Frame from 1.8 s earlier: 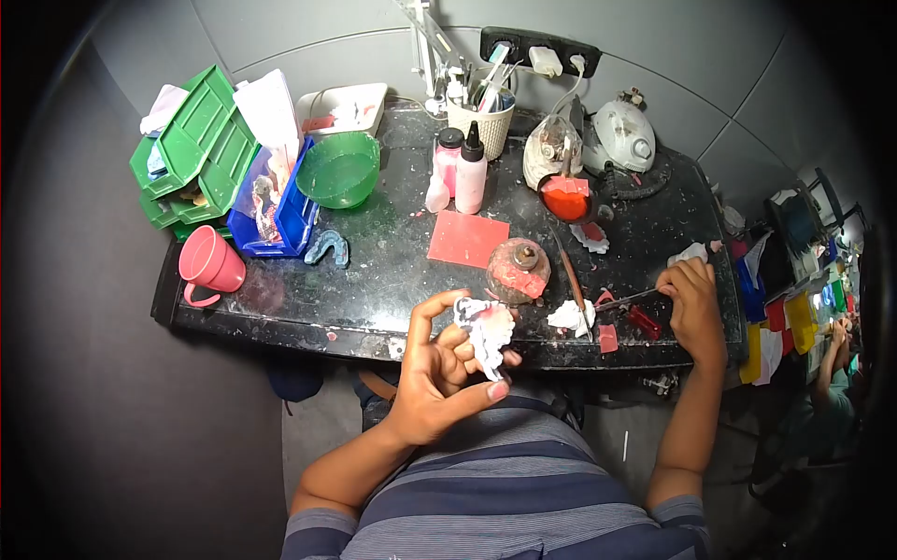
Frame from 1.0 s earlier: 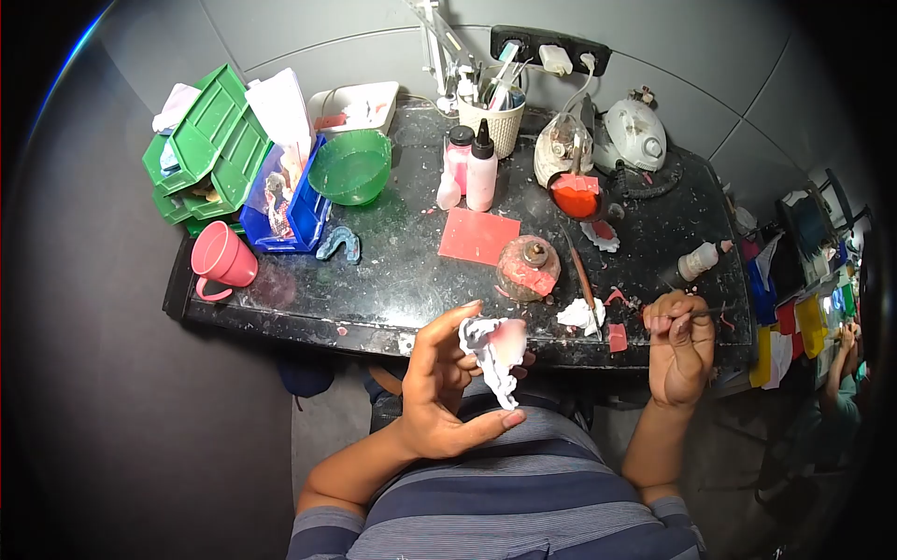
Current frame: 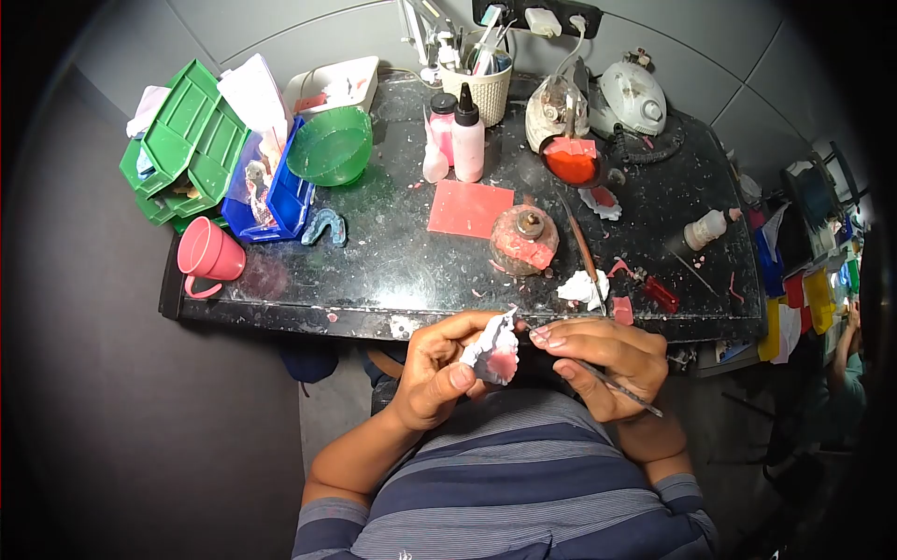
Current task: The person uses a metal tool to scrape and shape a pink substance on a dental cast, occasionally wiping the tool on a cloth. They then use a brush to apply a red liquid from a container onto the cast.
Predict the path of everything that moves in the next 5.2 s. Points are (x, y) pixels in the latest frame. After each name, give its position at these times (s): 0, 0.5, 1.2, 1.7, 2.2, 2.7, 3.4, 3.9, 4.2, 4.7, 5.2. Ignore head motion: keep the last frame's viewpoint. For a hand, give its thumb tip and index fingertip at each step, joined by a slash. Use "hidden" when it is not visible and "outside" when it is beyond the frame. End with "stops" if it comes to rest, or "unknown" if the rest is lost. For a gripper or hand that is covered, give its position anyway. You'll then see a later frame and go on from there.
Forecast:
white dental cast with pink wax: (493, 353) (489, 354) (490, 353) (491, 353) (491, 351) (491, 346) (493, 342) (494, 339) stops
metal carving tool: (594, 372) (585, 398) (578, 395) (580, 393) (581, 389) (580, 384) (576, 387) stops
left hand: (468, 375)/(512, 321) (482, 393)/(513, 315) (475, 397)/(510, 320) (476, 394)/(511, 320) (482, 386)/(512, 320) (481, 377)/(510, 317) (482, 375)/(508, 313) (481, 371)/(508, 312) (480, 360)/(509, 312) (470, 337)/(503, 315) (473, 331)/(507, 318)
right hand: (557, 360)/(554, 345) (539, 382)/(536, 370) (532, 385)/(527, 370) (534, 380)/(529, 370) (537, 373)/(536, 360) (538, 367)/(539, 354) (535, 366)/(534, 350) (530, 365)/(534, 355) (535, 363)/(535, 351) (546, 360)/(538, 345) (537, 357)/(533, 351)

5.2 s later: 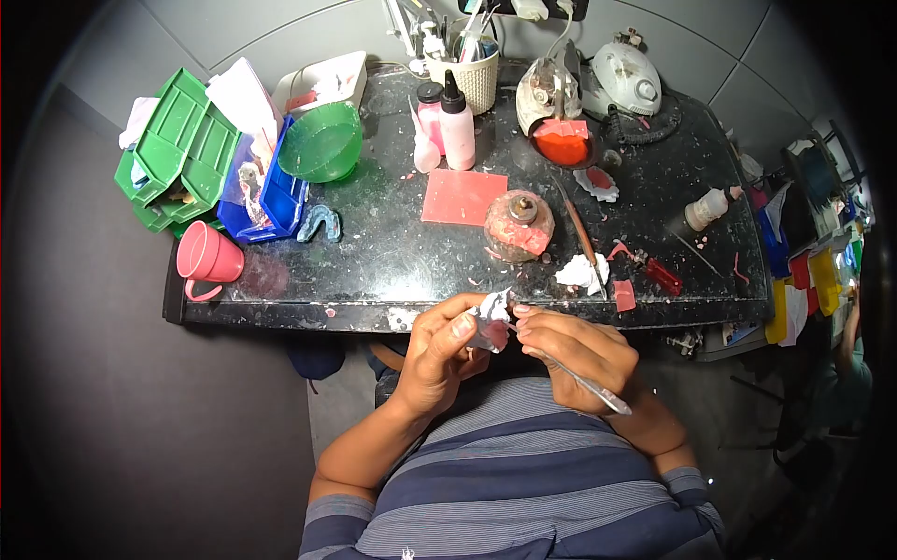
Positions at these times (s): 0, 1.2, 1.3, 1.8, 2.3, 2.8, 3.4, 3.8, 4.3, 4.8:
metal carving tool: (569, 371) (651, 315) (646, 328) (594, 359) (589, 362) (630, 346) (628, 340) (587, 364) (580, 368) (619, 324)
left hand: (466, 320)/(503, 306) (513, 374)/(486, 272) (511, 381)/(471, 272) (467, 368)/(496, 288) (462, 361)/(501, 295) (440, 307)/(510, 314) (509, 385)/(483, 275) (500, 387)/(490, 283) (505, 389)/(493, 281) (476, 357)/(501, 281)
right hand: (534, 344)/(529, 339) (610, 306)/(601, 297) (604, 307)/(595, 293) (545, 345)/(542, 334) (551, 335)/(538, 335) (580, 312)/(573, 296) (574, 326)/(573, 309) (538, 351)/(536, 335) (534, 348)/(533, 337) (571, 328)/(569, 309)

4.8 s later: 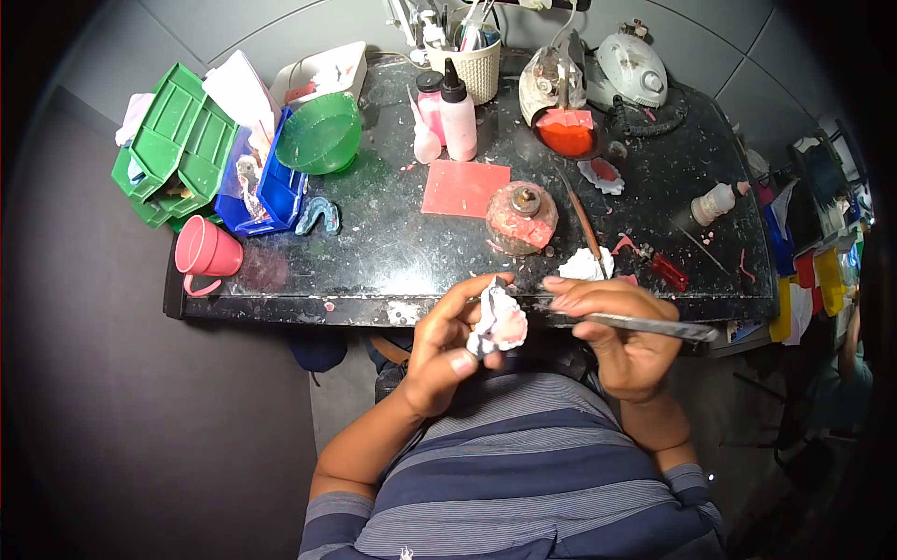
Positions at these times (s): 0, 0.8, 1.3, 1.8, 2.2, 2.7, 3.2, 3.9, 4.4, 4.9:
white dental cast with pink wax: (499, 321) (487, 346) (488, 349) (490, 350) (490, 350) (490, 350) (489, 348) (499, 325) (499, 324) (496, 309)
metal carving tool: (624, 322) (575, 385) (575, 383) (576, 375) (573, 376) (572, 374) (568, 374) (585, 367) (579, 369) (628, 315)
left hand: (475, 354)/(502, 275) (454, 356)/(514, 313) (463, 358)/(515, 317) (462, 347)/(514, 320) unknown
right hand: (574, 325)/(572, 305) (528, 374)/(524, 358) (524, 374)/(524, 361) (523, 368)/(525, 353) (523, 369)/(525, 354) (523, 368)/(526, 357) (520, 366)/(526, 354) (537, 341)/(532, 329) (531, 343)/(526, 332) (604, 330)/(593, 316)

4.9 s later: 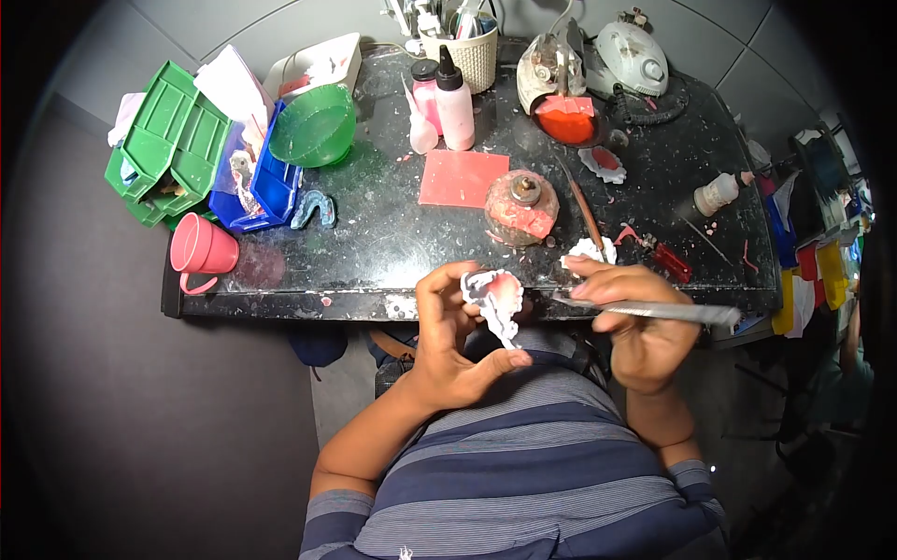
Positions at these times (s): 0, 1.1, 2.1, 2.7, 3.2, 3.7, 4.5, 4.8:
white dental cast with pink wax: (496, 302) (498, 316) (502, 314) (499, 311) (497, 309) (495, 307) (470, 326) (468, 325)
metal carving tool: (634, 308) (580, 348) (579, 338) (593, 304) (578, 330) (587, 318) (556, 388) (548, 381)
left hand: (531, 372)/(472, 259) (539, 373)/(476, 284) (531, 359)/(473, 287) (540, 363)/(472, 285) (529, 358)/(469, 287) (534, 357)/(470, 273) (421, 338)/(508, 288) (427, 341)/(505, 291)
right hand: (608, 323)/(596, 308) (534, 331)/(528, 316) (539, 325)/(531, 313) (554, 310)/(536, 308) (531, 320)/(526, 304) (544, 317)/(534, 306) (509, 366)/(502, 354) (500, 363)/(493, 351)

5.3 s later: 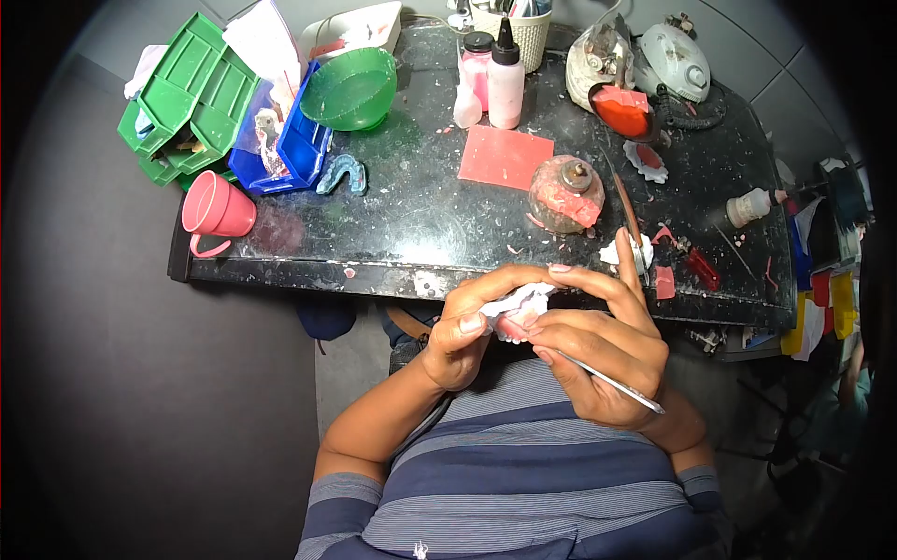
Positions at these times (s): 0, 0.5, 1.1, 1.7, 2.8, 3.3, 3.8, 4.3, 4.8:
white dental cast with pink wax: (516, 311) (520, 311) (525, 310) (538, 306) (541, 286) (541, 285) (542, 284) (538, 281) (536, 280)
metal carving tool: (593, 371) (601, 370) (614, 367) (638, 356) (620, 323) (619, 320) (618, 316) (612, 314) (611, 312)
left hand: (478, 324)/(548, 277) (481, 313)/(552, 279) (493, 306)/(552, 282) (512, 299)/(558, 285) (564, 352)/(530, 237) (565, 359)/(527, 238) (574, 346)/(527, 240) (570, 330)/(521, 242) (570, 333)/(519, 244)
right hand: (548, 349)/(543, 338) (556, 347)/(552, 339) (561, 343)/(562, 340) (575, 329)/(580, 322) (573, 299)/(577, 287) (579, 297)/(580, 288) (585, 296)/(581, 285) (576, 300)/(575, 283) (578, 302)/(570, 287)

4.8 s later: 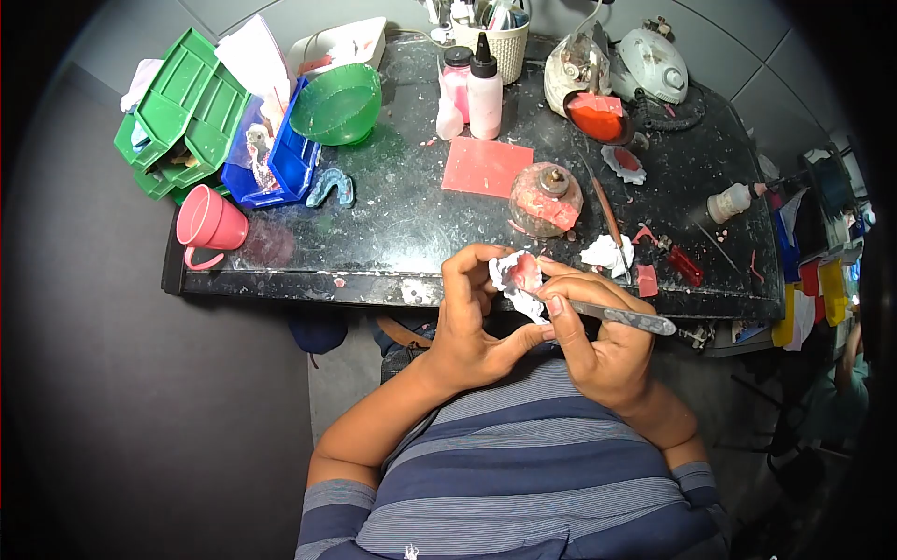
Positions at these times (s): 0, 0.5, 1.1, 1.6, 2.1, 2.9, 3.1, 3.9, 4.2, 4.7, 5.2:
white dental cast with pink wax: (517, 283) (518, 284) (517, 284) (517, 283) (518, 284) (517, 284) (517, 284) (492, 292) (495, 297) (505, 294) (506, 290)
metal carving tool: (591, 309) (592, 299) (600, 292) (599, 288) (600, 282) (594, 291) (593, 293) (687, 219) (671, 271) (594, 350) (598, 337)
left hand: (553, 332)/(500, 249) (555, 336)/(498, 248) (552, 338)/(495, 246) (551, 338)/(498, 246) (549, 340)/(498, 243) (550, 338)/(499, 245) (549, 338)/(498, 244) (445, 278)/(523, 254) (444, 280)/(528, 260) (473, 306)/(531, 262) (474, 309)/(526, 255)
right hand: (558, 302)/(550, 287) (555, 290)/(548, 275) (562, 285)/(556, 273) stops

